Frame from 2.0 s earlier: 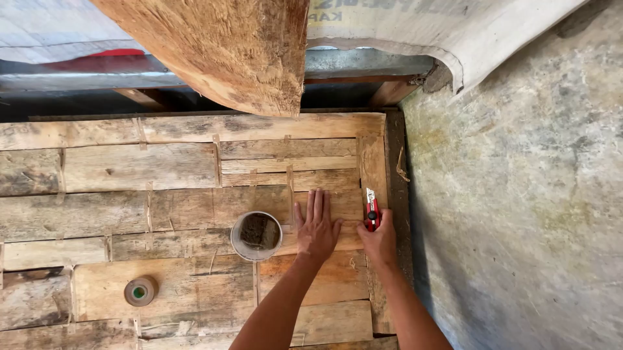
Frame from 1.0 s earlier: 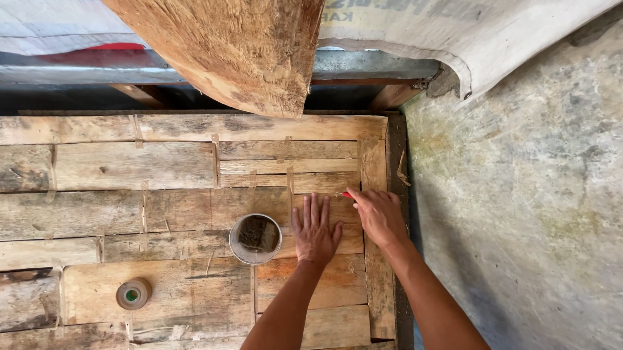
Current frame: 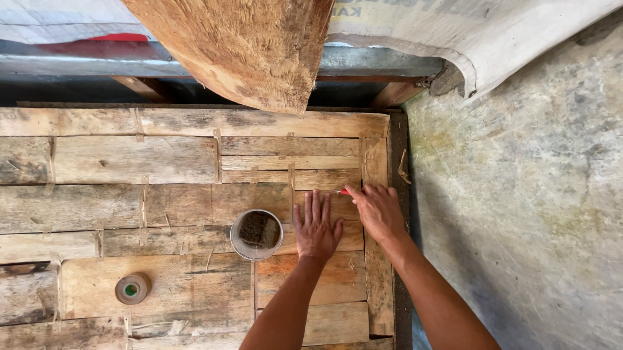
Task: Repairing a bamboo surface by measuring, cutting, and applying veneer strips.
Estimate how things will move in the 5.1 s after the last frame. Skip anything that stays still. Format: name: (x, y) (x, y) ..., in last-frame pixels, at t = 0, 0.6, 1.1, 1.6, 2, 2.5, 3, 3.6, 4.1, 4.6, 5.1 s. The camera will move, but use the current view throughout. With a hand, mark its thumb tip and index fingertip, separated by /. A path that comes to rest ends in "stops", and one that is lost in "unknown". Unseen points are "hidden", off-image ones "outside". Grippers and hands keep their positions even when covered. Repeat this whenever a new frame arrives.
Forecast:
red utility knife: (348, 192) (350, 193) (358, 192) (376, 192) (382, 191) (357, 192) (372, 179) (297, 168) (272, 173) stops
left hand: (341, 219)/(326, 192) (341, 219)/(328, 191) (342, 218)/(328, 191) (341, 217)/(328, 190) (341, 217)/(328, 191) (341, 216)/(327, 189) (342, 216)/(330, 189) (338, 219)/(326, 191) (343, 228)/(330, 196) (337, 219)/(332, 193) (313, 278)/(314, 243)
right hand: (358, 201)/(348, 186) (371, 198)/(351, 186) (372, 199)/(359, 186) (387, 198)/(375, 186) (378, 201)/(383, 189) (354, 197)/(357, 190) (366, 180)/(371, 180) (286, 175)/(298, 165) (312, 167)/(309, 156) (360, 238)/(361, 228) (323, 286)/(324, 267)

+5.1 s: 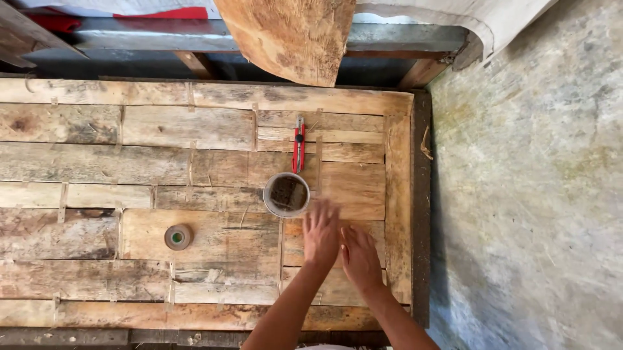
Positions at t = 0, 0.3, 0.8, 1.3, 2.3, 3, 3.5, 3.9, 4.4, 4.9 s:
red utility knife: (299, 145) (299, 145) (299, 145) (299, 145) (299, 145) (299, 145) (302, 139) (300, 142) (363, 195) (325, 218)
plastic cup with brown sponge: (286, 194) (286, 194) (286, 194) (286, 194) (286, 194) (285, 193) (274, 187) (256, 186) stops
left hand: (334, 241)/(336, 208) (321, 235)/(316, 211) (322, 236)/(318, 212) (329, 239)/(322, 212) (331, 237)/(323, 210) (313, 215)/(276, 183) (290, 207)/(260, 167) (281, 197)/(262, 177) (303, 188)/(304, 188) (302, 192)/(311, 177)
right hand: (343, 245)/(345, 228) (350, 235)/(352, 213) (358, 203)/(360, 179) (355, 203)/(357, 181) (357, 200)/(359, 179) (347, 181)/(348, 171) (294, 157)/(307, 147) (297, 156)/(308, 148) (363, 202)/(363, 197) (334, 225)/(328, 213)

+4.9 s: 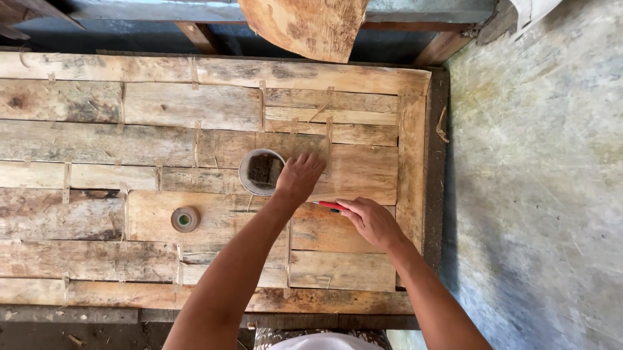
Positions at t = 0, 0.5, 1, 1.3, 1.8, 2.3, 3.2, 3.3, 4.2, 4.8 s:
red utility knife: (334, 206) (320, 204) (319, 204) (319, 204) (321, 204) (331, 203) (339, 203) (340, 204) (352, 205) (361, 206)
right hand: (344, 214)/(338, 201) (328, 210)/(324, 198) (326, 210)/(321, 198) (327, 212)/(321, 199) (331, 211)/(325, 199) (342, 210)/(335, 199) (348, 211)/(342, 199) (349, 212)/(343, 200) (363, 214)/(357, 201) (372, 215)/(364, 201)

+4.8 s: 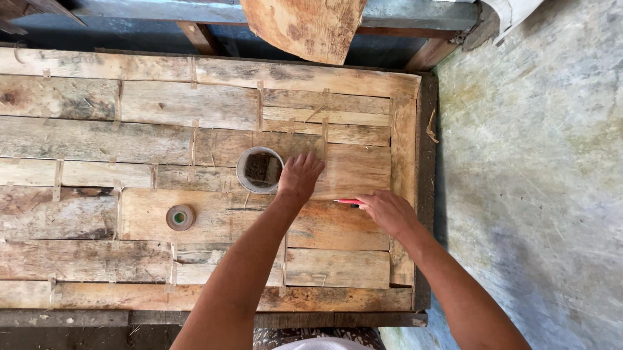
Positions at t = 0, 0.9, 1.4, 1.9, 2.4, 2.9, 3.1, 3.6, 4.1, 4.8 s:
red utility knife: (354, 202) (376, 203) (381, 203) (402, 204) (400, 206) (361, 203) stops
right hand: (365, 209)/(357, 196) (388, 210)/(381, 199) (392, 210)/(387, 198) (412, 212)/(405, 201) (406, 212)/(403, 206) (370, 210)/(367, 199) stops

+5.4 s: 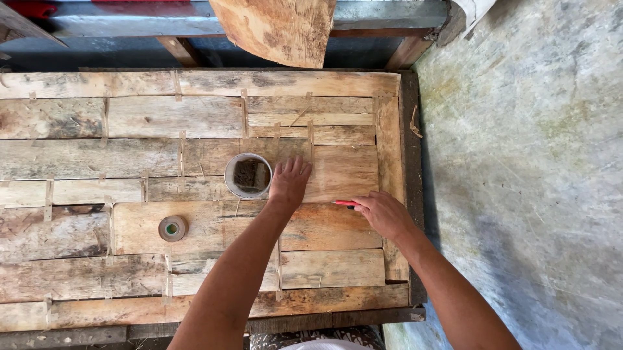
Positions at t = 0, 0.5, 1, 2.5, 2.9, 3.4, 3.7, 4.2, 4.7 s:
red utility knife: (350, 203) (350, 204) (351, 204) (345, 200) (345, 200) (333, 198) (334, 198) (334, 198) (357, 199)
left hand: (298, 188)/(309, 162) (298, 187)/(309, 162) (299, 202)/(309, 161) (298, 183)/(308, 161) stops
right hand: (357, 210)/(356, 200) (358, 210)/(354, 199) (361, 208)/(355, 199) (352, 201)/(349, 196) (354, 200)/(347, 196) (340, 200)/(337, 195) (340, 201)/(337, 197) (344, 200)/(337, 195) (366, 201)/(366, 200)

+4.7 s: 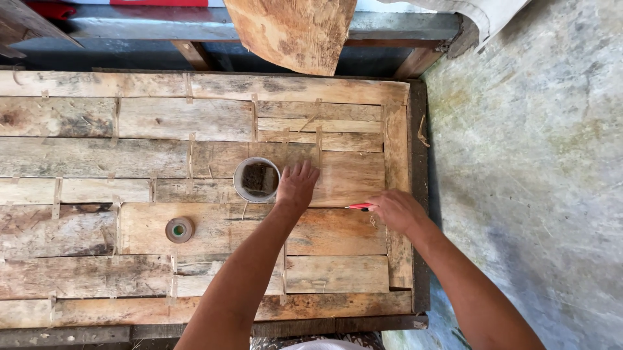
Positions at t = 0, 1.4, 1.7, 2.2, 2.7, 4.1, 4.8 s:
red utility knife: (364, 206) (356, 204) (335, 235) (284, 247) (284, 247) (258, 244) (268, 253)
roll of brown tape: (179, 229) (179, 229) (179, 229) (179, 229) (179, 229) (171, 229) (261, 253)
left hand: (306, 187)/(316, 167) (304, 188)/(317, 166) (308, 186)/(316, 168) (308, 185)/(316, 166) (315, 193)/(315, 166) (190, 236)/(166, 218) (269, 265)/(265, 251)
right hand: (373, 209)/(373, 207) (366, 207)/(364, 208) (344, 237)/(340, 238) (295, 233)/(295, 227) (365, 192)/(374, 170) (254, 251)/(257, 241) (265, 246)/(270, 226)

